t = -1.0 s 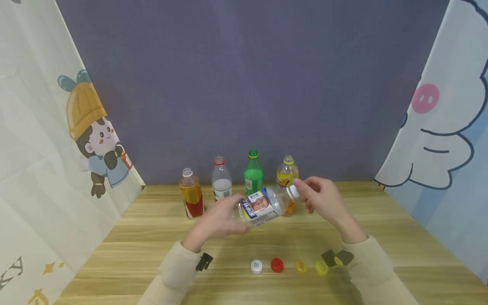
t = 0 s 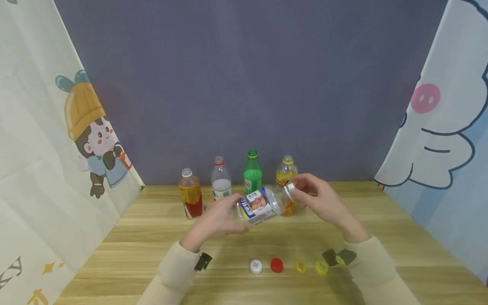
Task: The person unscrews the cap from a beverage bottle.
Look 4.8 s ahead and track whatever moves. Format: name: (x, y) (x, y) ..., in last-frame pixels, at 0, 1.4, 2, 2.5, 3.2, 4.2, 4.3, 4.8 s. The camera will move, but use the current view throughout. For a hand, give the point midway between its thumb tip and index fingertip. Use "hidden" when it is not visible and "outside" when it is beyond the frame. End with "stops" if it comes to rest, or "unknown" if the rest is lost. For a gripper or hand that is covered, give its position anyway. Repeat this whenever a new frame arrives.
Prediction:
clear water bottle with blue portrait label: (261, 205) (260, 205) (257, 202) (246, 201) (218, 201) (176, 197) (174, 197) (169, 193)
small white bottle cap: (291, 190) (291, 189) (295, 190) (301, 202) (313, 234) (331, 254) (331, 255) (331, 260)
left hand: (249, 216) (247, 216) (247, 214) (238, 214) (213, 216) (180, 208) (179, 207) (171, 203)
right hand: (294, 188) (295, 191) (298, 193) (303, 205) (314, 240) (332, 259) (332, 260) (335, 266)

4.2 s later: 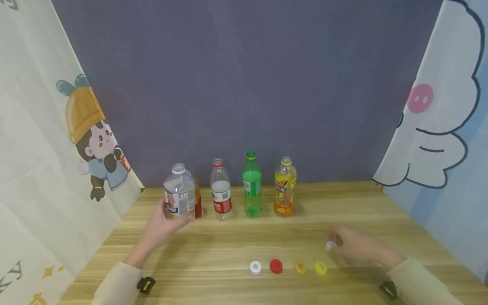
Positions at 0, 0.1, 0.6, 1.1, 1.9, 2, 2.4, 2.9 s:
clear water bottle with blue portrait label: (179, 197) (178, 196) (172, 193) (163, 189) (161, 191) (162, 192) (164, 196) (165, 197)
left hand: (184, 207) (183, 206) (174, 203) (165, 197) (164, 204) (164, 204) (169, 207) (171, 208)

